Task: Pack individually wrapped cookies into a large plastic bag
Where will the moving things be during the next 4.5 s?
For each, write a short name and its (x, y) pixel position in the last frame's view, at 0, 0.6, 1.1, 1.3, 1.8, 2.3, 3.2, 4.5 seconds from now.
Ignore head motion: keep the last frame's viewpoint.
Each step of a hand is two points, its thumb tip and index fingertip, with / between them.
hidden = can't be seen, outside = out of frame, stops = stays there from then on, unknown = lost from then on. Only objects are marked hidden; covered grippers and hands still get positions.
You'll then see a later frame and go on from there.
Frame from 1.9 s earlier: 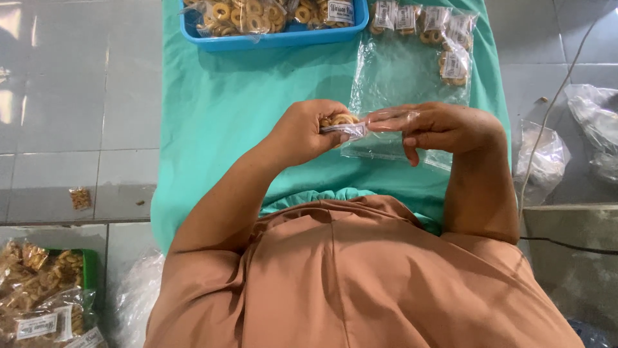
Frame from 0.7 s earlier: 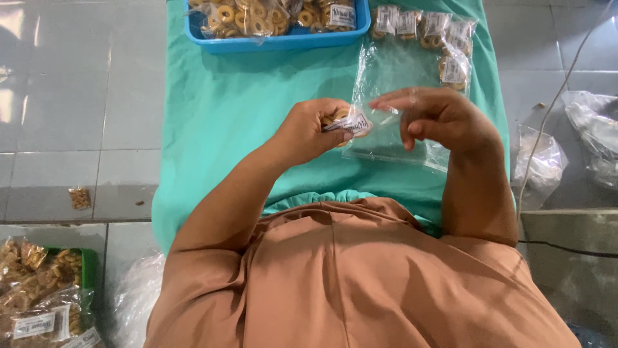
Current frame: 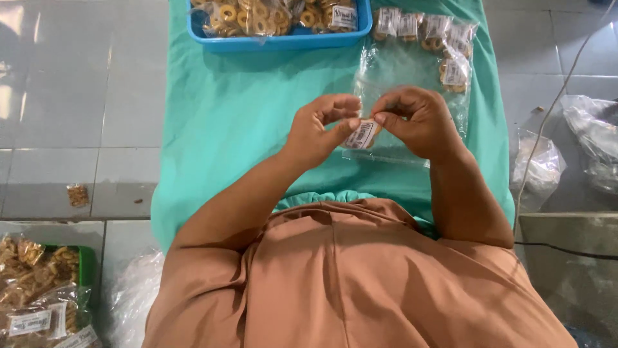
small labeled packet of ring cookies: (360, 133) (357, 125) (360, 110) (362, 106) (354, 93) (347, 102) (354, 122) (363, 112)
left hand: (358, 128)/(356, 104) (343, 111)/(344, 113) (343, 108)/(344, 106) (343, 109)/(345, 104) (352, 130)/(351, 119) (347, 114)/(319, 74) (353, 127)/(348, 104) (351, 124)/(346, 102)
right hand: (376, 118)/(378, 111) (378, 111)/(378, 111) (379, 110)/(377, 110) (379, 109)/(377, 106) (385, 105)/(391, 109) (367, 119)/(378, 113) (357, 136)/(360, 102) (382, 114)/(393, 77)

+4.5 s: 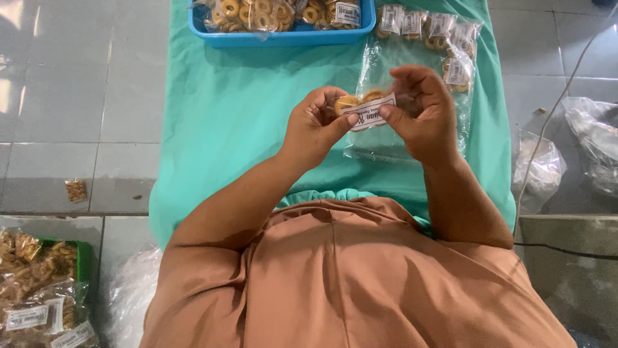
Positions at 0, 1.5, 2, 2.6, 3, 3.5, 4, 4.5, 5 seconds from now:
small labeled packet of ring cookies: (365, 109) (347, 96) (356, 103) (352, 104) (346, 90) (352, 98) (356, 107) (356, 122) (353, 121)
left hand: (353, 121)/(348, 100) (326, 94)/(327, 80) (346, 114)/(340, 88) (344, 112)/(339, 87) (336, 99)/(331, 79) (348, 108)/(339, 91) (359, 125)/(348, 100) (349, 113)/(348, 97) (340, 107)/(341, 104)
right hand: (384, 112)/(396, 75) (449, 82)/(455, 53) (444, 118)/(399, 109) (458, 121)/(419, 104) (493, 308)/(489, 330) (372, 240)/(368, 244) (402, 128)/(418, 98) (368, 117)/(372, 105) (371, 106)/(379, 107)

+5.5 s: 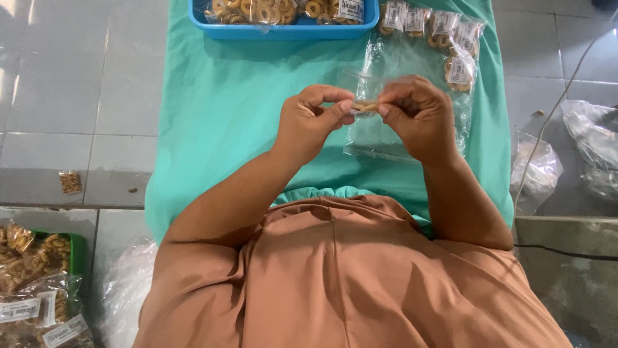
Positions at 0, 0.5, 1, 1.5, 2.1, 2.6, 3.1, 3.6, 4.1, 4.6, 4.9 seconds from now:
small labeled packet of ring cookies: (363, 106) (357, 84) (357, 76) (349, 93) (357, 103) (361, 111) (367, 110) (360, 101) (368, 114) stops
left hand: (348, 103)/(349, 99) (350, 109)/(351, 102) (353, 111)/(334, 83) (349, 105)/(336, 76) (360, 116)/(353, 90) (357, 119)/(357, 98) (361, 118)/(355, 86) (353, 121)/(332, 67) (355, 134)/(346, 72) (361, 131)/(363, 110) (363, 133)/(360, 114)
right hand: (379, 105)/(384, 101) (382, 99)/(386, 104) (377, 101)/(388, 102) (361, 114)/(378, 73) (362, 118)/(367, 93) (364, 121)/(368, 100) (365, 120)/(374, 100) (367, 125)/(365, 126) (375, 124)/(379, 94) (379, 122)/(392, 79) (373, 121)/(390, 74)

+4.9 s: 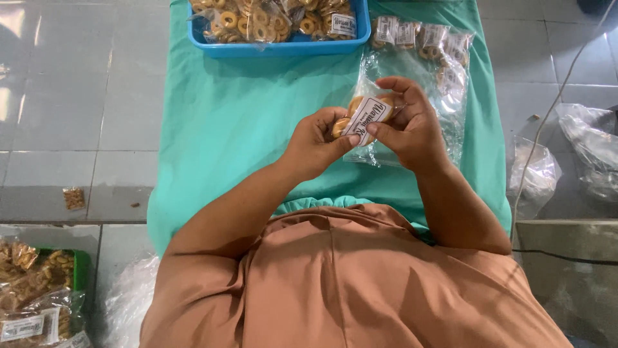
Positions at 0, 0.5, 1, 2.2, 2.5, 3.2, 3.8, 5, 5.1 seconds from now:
small labeled packet of ring cookies: (365, 119) (360, 120) (356, 123) (348, 106) (349, 107) (360, 126) (427, 100) (419, 142) (427, 140)
large clear plastic bag: (413, 85) (413, 85) (413, 85) (413, 85) (413, 85) (413, 85) (413, 85) (438, 83) (440, 83)
left hand: (358, 140)/(355, 122) (353, 131)/(348, 129) (351, 130)/(341, 135) (350, 127)/(342, 115) (353, 129)/(344, 114) (352, 130)/(347, 110) (373, 153)/(373, 126) (404, 118)/(395, 123) (405, 117)/(396, 121)
right hand: (368, 128)/(383, 83) (362, 135)/(374, 91) (358, 133)/(365, 116) (356, 135)/(362, 105) (358, 132)/(363, 108) (374, 137)/(368, 104) (443, 126)/(458, 75) (435, 152)/(436, 140) (438, 154)/(442, 139)

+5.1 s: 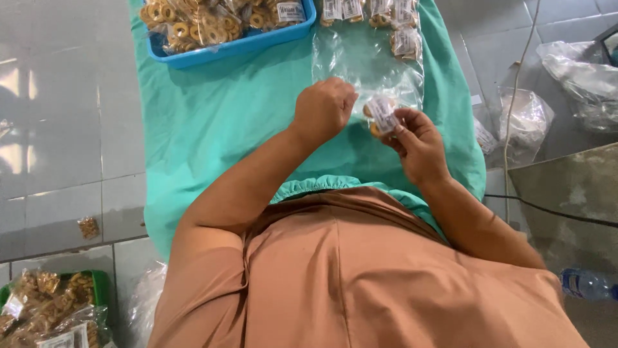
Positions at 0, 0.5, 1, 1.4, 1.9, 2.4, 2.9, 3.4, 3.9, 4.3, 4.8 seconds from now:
small labeled packet of ring cookies: (382, 115) (368, 93) (370, 63) (375, 62) (378, 50) (376, 51) (382, 42) (380, 41) (375, 35) (375, 38) (376, 31)
left hand: (353, 98)/(346, 103) (355, 103)/(349, 103) (350, 115)/(348, 110) (331, 129)/(334, 116) (328, 132)/(334, 125) (329, 132)/(336, 123) (328, 133)/(334, 121) stops
right hand: (396, 126)/(397, 111) (366, 117)/(367, 116) (376, 58)/(381, 51) (358, 80)/(361, 69) (358, 84)/(367, 58) (352, 87)/(364, 61) (355, 82)/(374, 52) (358, 78)/(379, 51) (349, 67)/(369, 39) (359, 71)/(390, 55) (351, 74)/(375, 48)

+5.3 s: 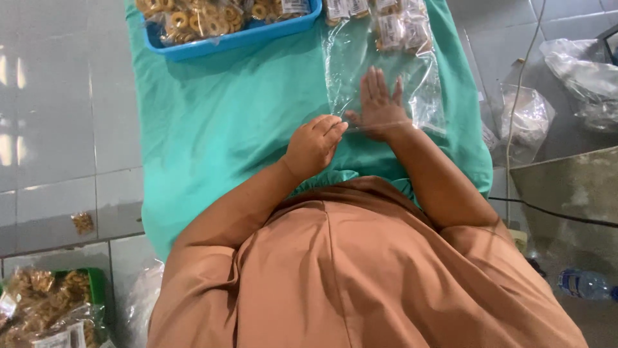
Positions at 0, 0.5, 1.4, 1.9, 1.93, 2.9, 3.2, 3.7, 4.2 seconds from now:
large clear plastic bag: (381, 58) (362, 82) stops
small labeled packet of ring cookies: (291, 6) (291, 6) (291, 11) (294, 7) (294, 18) (317, 127) (313, 128) (320, 131) (312, 126)
left hand: (340, 138)/(346, 123) (337, 152)/(344, 125) (309, 126)/(312, 120) (285, 109)/(281, 96) (281, 106)/(275, 92) (310, 124)/(307, 117) (299, 118)/(302, 117) (314, 136)/(310, 114) (308, 134)/(305, 116)
right hand: (349, 113)/(368, 77) (352, 168)/(370, 165) (311, 11)/outside outside (304, 7)/outside (328, 137)/(326, 117) (325, 136)/(321, 110) (342, 117)/(353, 103) (346, 117)/(345, 89)

